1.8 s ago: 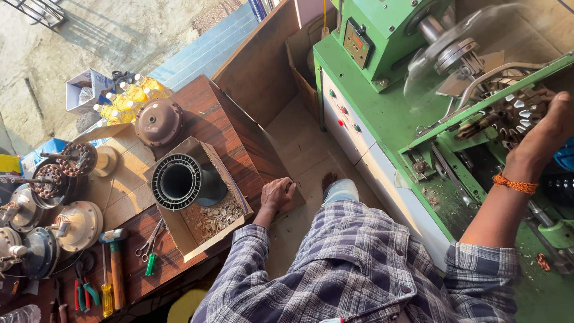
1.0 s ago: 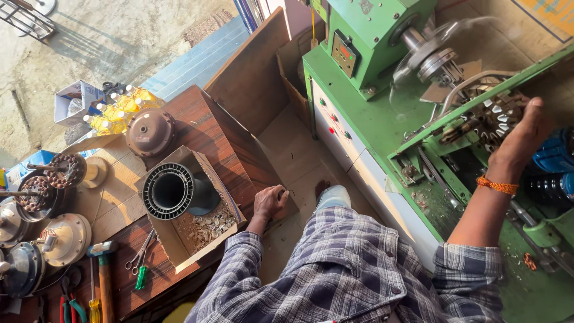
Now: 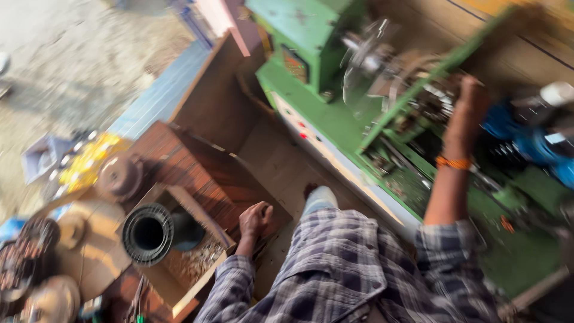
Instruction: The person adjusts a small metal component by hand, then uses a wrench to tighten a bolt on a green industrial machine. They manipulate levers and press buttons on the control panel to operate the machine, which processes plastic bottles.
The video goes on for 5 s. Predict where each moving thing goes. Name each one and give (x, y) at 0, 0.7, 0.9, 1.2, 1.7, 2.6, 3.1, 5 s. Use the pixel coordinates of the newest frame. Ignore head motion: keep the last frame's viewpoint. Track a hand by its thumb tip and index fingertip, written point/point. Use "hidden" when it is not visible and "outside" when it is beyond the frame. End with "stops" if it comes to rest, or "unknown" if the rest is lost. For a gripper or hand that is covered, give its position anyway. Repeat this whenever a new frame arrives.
round slotted metal stator: (437, 99) (440, 100) (444, 96) (444, 96) (445, 95) (445, 95) (444, 96) (446, 89)
left hand: (272, 205)/(268, 204) (265, 207)/(259, 212) stops
right hand: (464, 82)/(459, 80) (467, 84)/(444, 90) (469, 85)/(444, 88) (469, 84)/(444, 86) (469, 86)/(444, 87) (470, 86)/(445, 88) (470, 85)/(446, 87) outside

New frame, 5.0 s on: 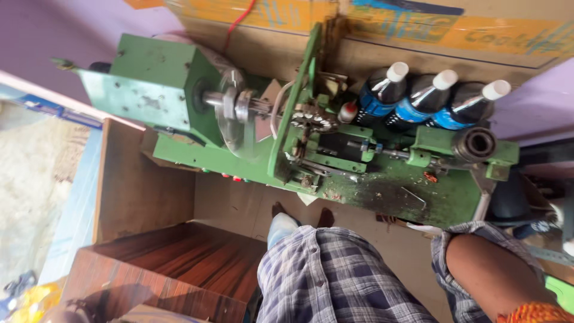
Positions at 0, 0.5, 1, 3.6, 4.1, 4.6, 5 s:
round slotted metal stator: (314, 118) (314, 118) (314, 118) (314, 118) (318, 113) (341, 107) (335, 110)
right hand: outside (409, 173)/(404, 166) (505, 172)/(499, 175) unknown

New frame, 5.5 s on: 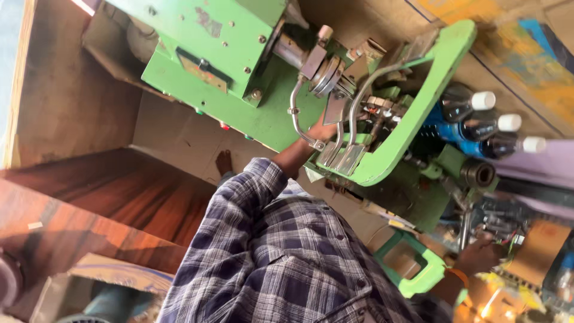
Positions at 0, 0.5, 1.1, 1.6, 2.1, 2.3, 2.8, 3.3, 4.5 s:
steel lever handle: (465, 230) (447, 226) (451, 227) stops
left hand: (366, 113)/(369, 103) (365, 105)/(370, 102) (310, 58)/(328, 32) (182, 115)/(207, 117) (166, 121)/(173, 108) (167, 118)/(176, 105) (208, 143)/(205, 132) (212, 154)/(202, 143) (242, 173)/(225, 155)
right hand: (492, 226)/(481, 229) (455, 240)/(453, 237) (366, 114)/(378, 82) (371, 116)/(378, 89) (376, 111)/(382, 96) (374, 111)/(382, 97) (375, 106)/(382, 96) (369, 110)/(377, 90) (416, 104)/(381, 98)

